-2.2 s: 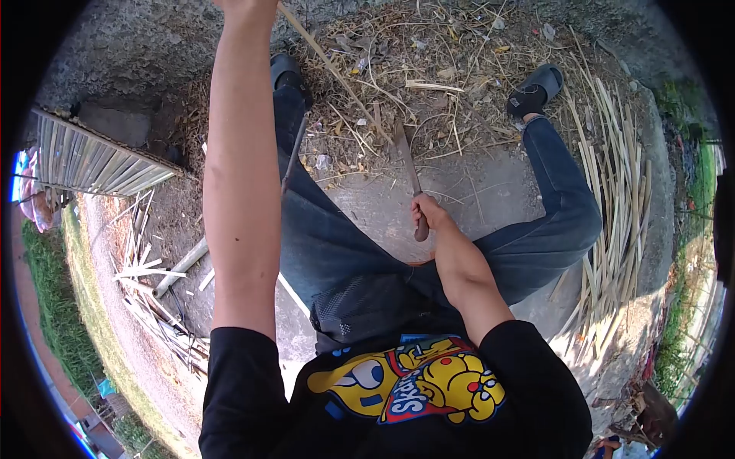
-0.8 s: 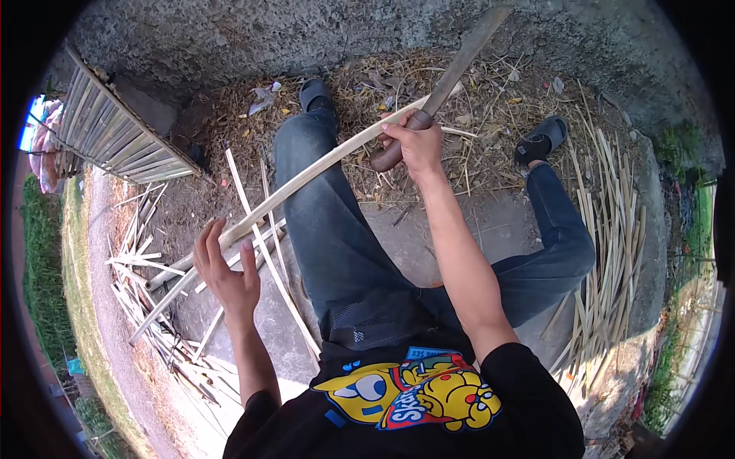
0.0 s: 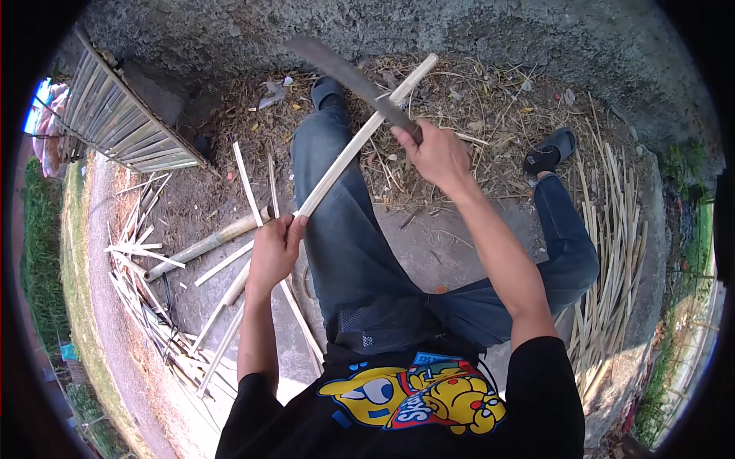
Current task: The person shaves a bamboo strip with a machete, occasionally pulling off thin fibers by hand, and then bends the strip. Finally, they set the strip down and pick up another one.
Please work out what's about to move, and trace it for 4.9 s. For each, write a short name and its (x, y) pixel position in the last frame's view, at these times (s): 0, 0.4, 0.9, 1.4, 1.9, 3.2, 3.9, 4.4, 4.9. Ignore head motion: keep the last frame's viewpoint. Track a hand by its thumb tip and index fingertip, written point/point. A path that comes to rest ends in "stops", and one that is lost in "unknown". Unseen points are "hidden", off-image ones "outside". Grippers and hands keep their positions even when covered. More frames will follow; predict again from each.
machete with wooden handle: (367, 91) (390, 84) (408, 74) (530, 99) (338, 148) (310, 165) (359, 94) (500, 80) (330, 141)
left hand: (307, 213)/(298, 232) (302, 228)/(293, 249) (298, 225)/(286, 244) (277, 246)/(269, 262) (288, 243)/(279, 259) (295, 241)/(286, 258) (302, 236)/(292, 251) (282, 260)/(277, 275) (299, 238)/(295, 261)
right hand: (384, 140)/(412, 141) (401, 122)/(424, 137) (427, 114)/(449, 133) (532, 112)/(524, 137) (395, 162)/(417, 165) (359, 179)/(385, 169) (391, 132)/(417, 133) (500, 83)/(496, 110) (376, 176)/(398, 175)

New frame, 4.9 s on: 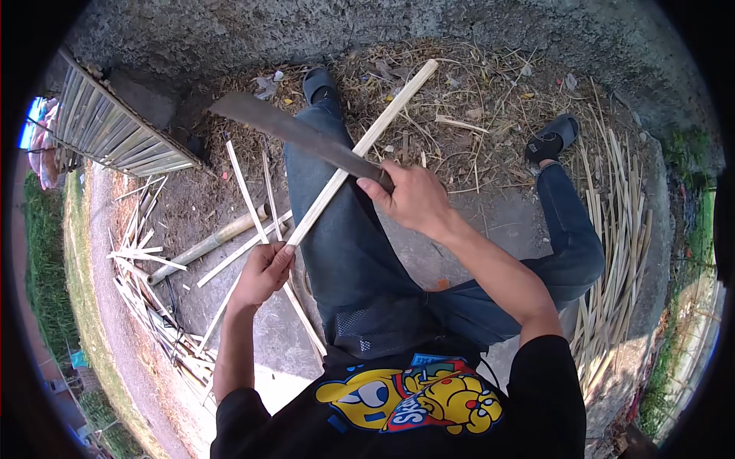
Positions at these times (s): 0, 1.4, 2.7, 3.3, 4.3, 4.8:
machete with wooden handle: (316, 142) (401, 95) (355, 111) (476, 90) (454, 93) (348, 122)
long pale bamboo strip: (307, 223) (296, 220) (301, 221) (297, 222) (297, 211) (299, 212)
left hand: (290, 244)/(288, 267) (279, 247)/(270, 263) (282, 252)/(276, 271) (275, 256)/(268, 270) (276, 250)/(269, 260) (277, 248)/(272, 257)
right hand: (366, 177)/(390, 173) (435, 145)/(445, 159) (405, 135)/(424, 133) (482, 110)/(474, 136) (459, 119)/(454, 141) (395, 154)/(413, 162)

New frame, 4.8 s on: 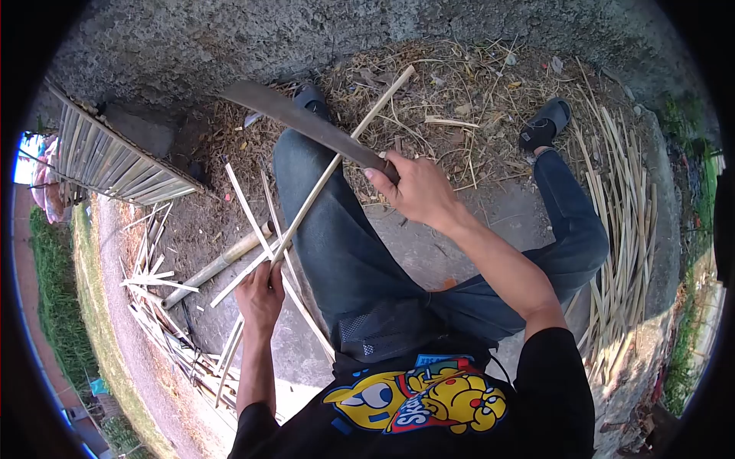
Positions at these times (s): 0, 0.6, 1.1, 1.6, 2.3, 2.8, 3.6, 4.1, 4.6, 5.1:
machete with wooden handle: (327, 135) (464, 67) (410, 83) (380, 101) (341, 123) (391, 105) (389, 109) (389, 97) (373, 115) (385, 103)
long pale bamboo strip: (294, 226) (287, 228) (283, 230) (286, 224) (290, 221) (289, 229) (298, 214) (302, 197) (305, 213) (315, 214)
left hand: (276, 262)/(272, 271) (267, 266)/(262, 277) (267, 261)/(261, 272) (270, 251)/(263, 261) (276, 243)/(269, 253) (278, 247)/(271, 257) (294, 225)/(287, 235) (291, 220)/(283, 235) (296, 231)/(288, 242) (307, 227)/(298, 238)
right hand: (375, 160)/(396, 166) (472, 87)/(466, 115) (424, 122)/(422, 129) (407, 127)/(413, 140) (375, 154)/(384, 162) (406, 129)/(407, 142) (389, 142)/(386, 156) (396, 136)/(397, 154) (397, 155)/(403, 167) (388, 144)/(391, 155)

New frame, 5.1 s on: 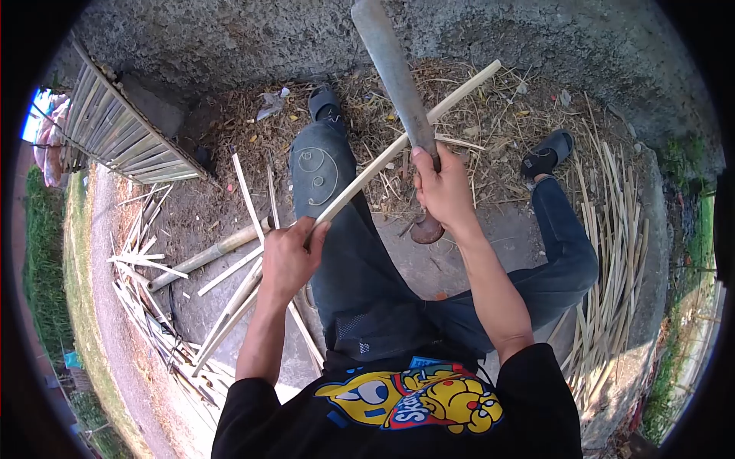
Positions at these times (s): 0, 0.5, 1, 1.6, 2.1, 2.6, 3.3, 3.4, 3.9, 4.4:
machete with wooden handle: (412, 115) (338, 164) (376, 132) (387, 119) (389, 128) (338, 161) (370, 127) (368, 135) (368, 147) (412, 112)
long pale bamboo strip: (331, 210) (351, 208) (344, 203) (339, 201) (340, 209) (353, 202) (323, 198) (320, 203) (332, 231) (312, 227)
left hand: (322, 221)/(311, 231) (344, 218)/(329, 228) (332, 220)/(320, 230) (325, 222)/(314, 233) (330, 222)/(322, 232) (343, 216)/(333, 229) (309, 204)/(300, 232) (308, 208)/(299, 233) (274, 338)/(252, 318) (237, 291)/(230, 311)
right hand: (410, 153)/(410, 163) (376, 195)/(379, 199) (397, 180)/(400, 190) (402, 169)/(408, 179) (398, 174)/(401, 186) (374, 203)/(377, 212) (401, 159)/(407, 168) (391, 175)/(398, 182) (384, 188)/(392, 189) (414, 141)/(416, 153)

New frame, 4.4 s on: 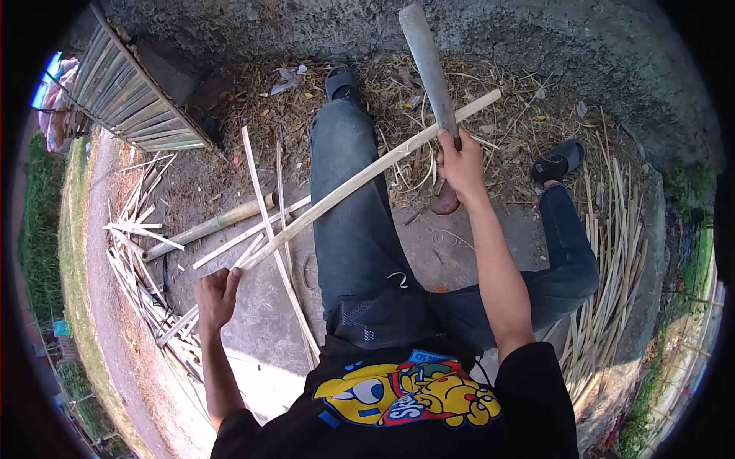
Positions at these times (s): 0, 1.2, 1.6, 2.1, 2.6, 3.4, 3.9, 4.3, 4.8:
machete with wooden handle: (440, 101) (451, 111) (385, 134) (456, 115) (409, 132) (428, 113) (371, 132) (562, 109) (491, 89)
long pale bamboo strip: (324, 207) (351, 170) (356, 168) (353, 173) (369, 167) (368, 166) (397, 144) (145, 15) (369, 174)
left hand: (239, 266)/(229, 287) (306, 191)/(298, 204) (316, 196)/(312, 193) (312, 199)/(308, 200) (328, 190)/(324, 193) (336, 190)/(332, 192) (339, 172)/(335, 174) (126, 5)/outside (392, 162)/(406, 149)
right hand: (439, 131)/(439, 142) (449, 145)/(444, 158) (406, 175)/(409, 183) (452, 152)/(448, 165) (432, 169)/(430, 181) (430, 159)/(427, 171) (400, 185)/(400, 197) (509, 126)/(521, 115) (448, 106)/(462, 101)

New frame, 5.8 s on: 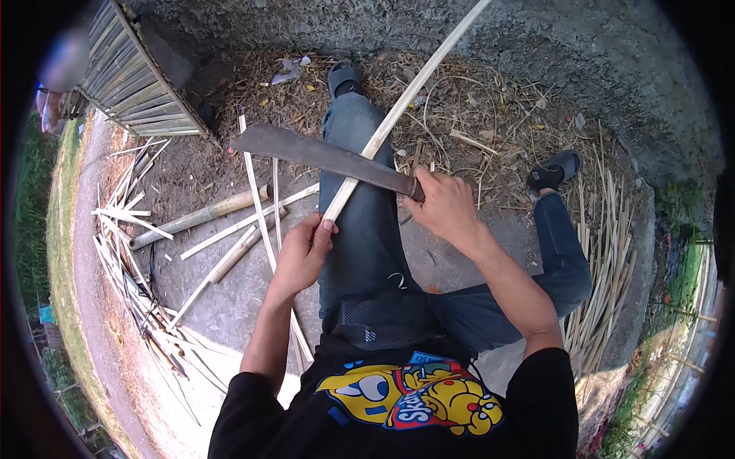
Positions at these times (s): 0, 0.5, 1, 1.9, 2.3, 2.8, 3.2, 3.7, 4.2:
machete with wooden handle: (350, 165) (356, 135) (351, 136) (371, 97) (400, 77) (451, 62) (481, 66) (560, 91) (502, 59)
long pale bamboo strip: (370, 151) (363, 161) (350, 159) (358, 167) (357, 157) (357, 171) (327, 167) (334, 146) (354, 162)
left hand: (329, 217)/(331, 232) (337, 214)/(335, 229) (328, 221)/(328, 236) (301, 270)/(300, 273) (288, 275)/(281, 293) (268, 288)/(256, 306) (231, 285)/(221, 301) (225, 274)/(211, 290) (221, 271)/(215, 282)
right hand: (408, 189)/(422, 180) (410, 159)/(421, 154) (410, 153)/(420, 146) (428, 132)/(436, 124) (444, 124)/(449, 118) (487, 99)/(490, 100) (510, 116)/(514, 118) (539, 113)/(542, 126) (455, 78)/(465, 86)

